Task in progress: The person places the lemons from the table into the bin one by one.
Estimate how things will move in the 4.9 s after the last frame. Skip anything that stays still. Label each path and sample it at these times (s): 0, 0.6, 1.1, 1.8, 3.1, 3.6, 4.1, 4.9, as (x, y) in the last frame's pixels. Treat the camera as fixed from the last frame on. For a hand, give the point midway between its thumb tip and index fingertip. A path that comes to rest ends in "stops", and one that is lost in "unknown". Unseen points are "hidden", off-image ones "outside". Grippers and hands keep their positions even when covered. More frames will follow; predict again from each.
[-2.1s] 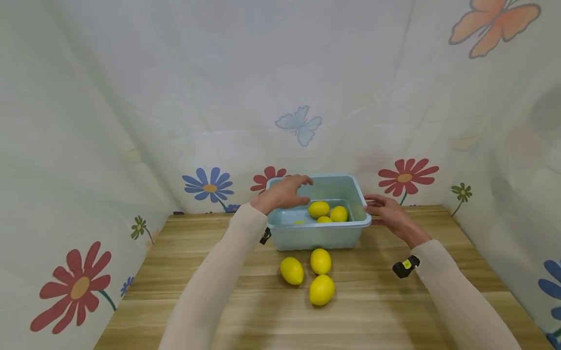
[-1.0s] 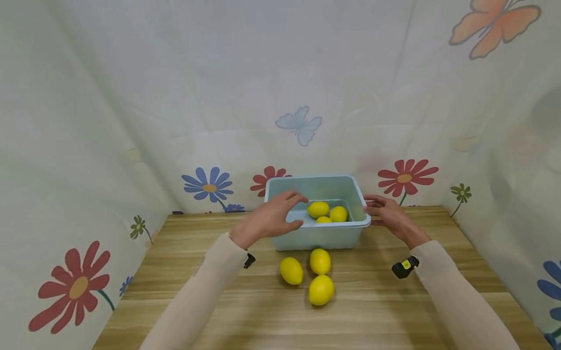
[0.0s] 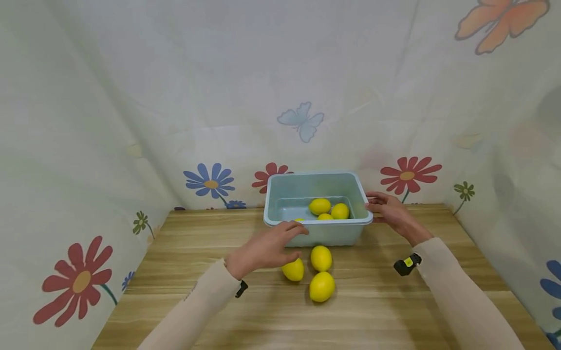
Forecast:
yellow lemon: (293, 268) (293, 268) (294, 269) (295, 271) (293, 266) (292, 257) (296, 245) (292, 219)
left hand: (298, 243) (295, 259) (296, 263) (295, 269) (293, 266) (293, 258) (297, 246) (293, 222)

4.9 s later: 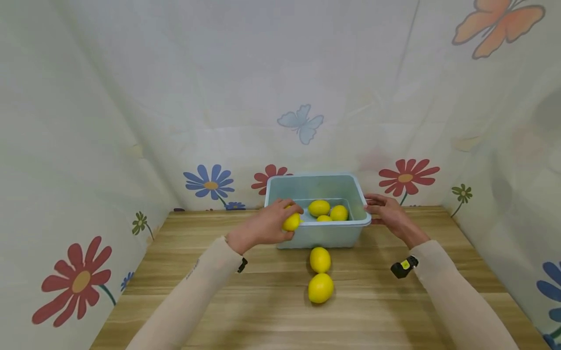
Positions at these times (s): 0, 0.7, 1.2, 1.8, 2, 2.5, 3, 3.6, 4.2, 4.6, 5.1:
yellow lemon: (291, 220) (289, 207) (294, 198) (297, 195) (298, 192) (302, 193) (302, 191) (291, 210) stops
left hand: (292, 223) (291, 209) (293, 201) (296, 198) (297, 196) (300, 197) (302, 196) (305, 196) (307, 193) (309, 195) (310, 202)

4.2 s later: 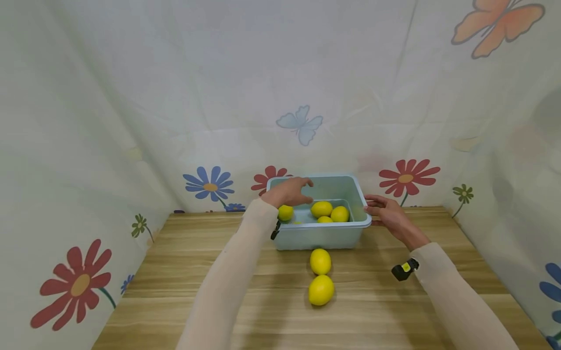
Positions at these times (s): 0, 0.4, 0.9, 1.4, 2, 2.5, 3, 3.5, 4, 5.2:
left hand: (307, 194) (308, 196) (310, 203) (313, 215) (318, 235) (326, 262) (328, 283) (327, 294) (322, 296) (313, 301)

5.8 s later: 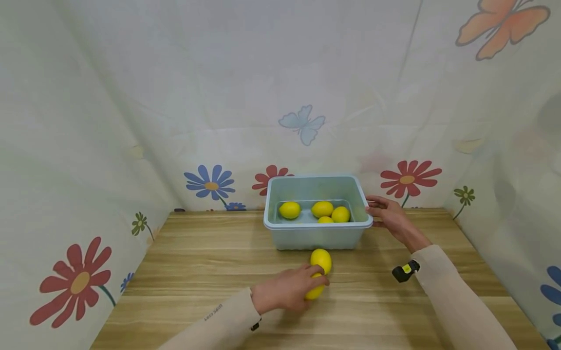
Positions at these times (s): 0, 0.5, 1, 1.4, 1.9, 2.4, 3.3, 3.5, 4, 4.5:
yellow lemon: (314, 287) (311, 273) (308, 256) (306, 240) (302, 223) (300, 208) (296, 194) (296, 192) (292, 195) (290, 197)
left hand: (313, 291) (311, 276) (309, 259) (307, 244) (303, 226) (301, 210) (297, 196) (298, 195) (296, 195) (294, 198)

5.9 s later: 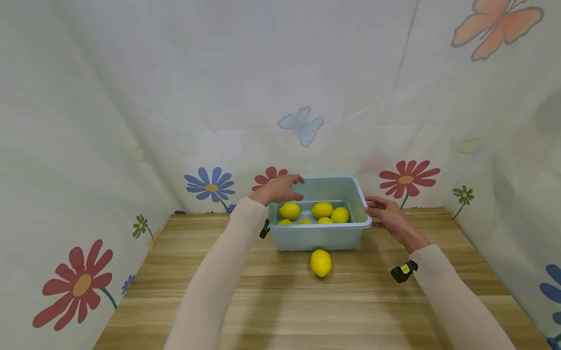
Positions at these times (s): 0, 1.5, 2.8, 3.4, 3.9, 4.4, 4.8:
left hand: (298, 190) (318, 219) (322, 256) (324, 259) (322, 265) (322, 269) (319, 272)

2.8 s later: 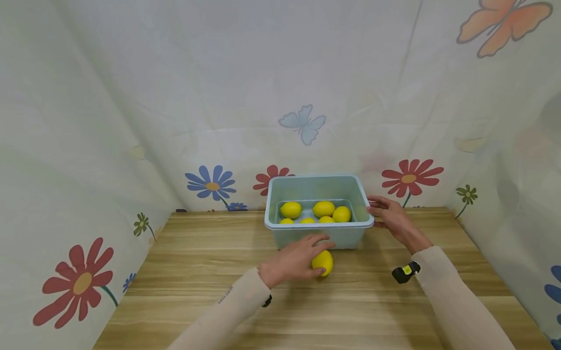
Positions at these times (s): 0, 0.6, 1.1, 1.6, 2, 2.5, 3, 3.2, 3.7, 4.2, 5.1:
yellow lemon: (323, 262) (323, 263) (323, 265) (323, 267) (322, 268) (324, 271) (326, 258) (322, 248) (314, 228) (312, 211) (306, 195)
left hand: (323, 256) (325, 259) (324, 264) (323, 269) (320, 271) (323, 274) (325, 262) (322, 253) (313, 232) (312, 216) (307, 199)

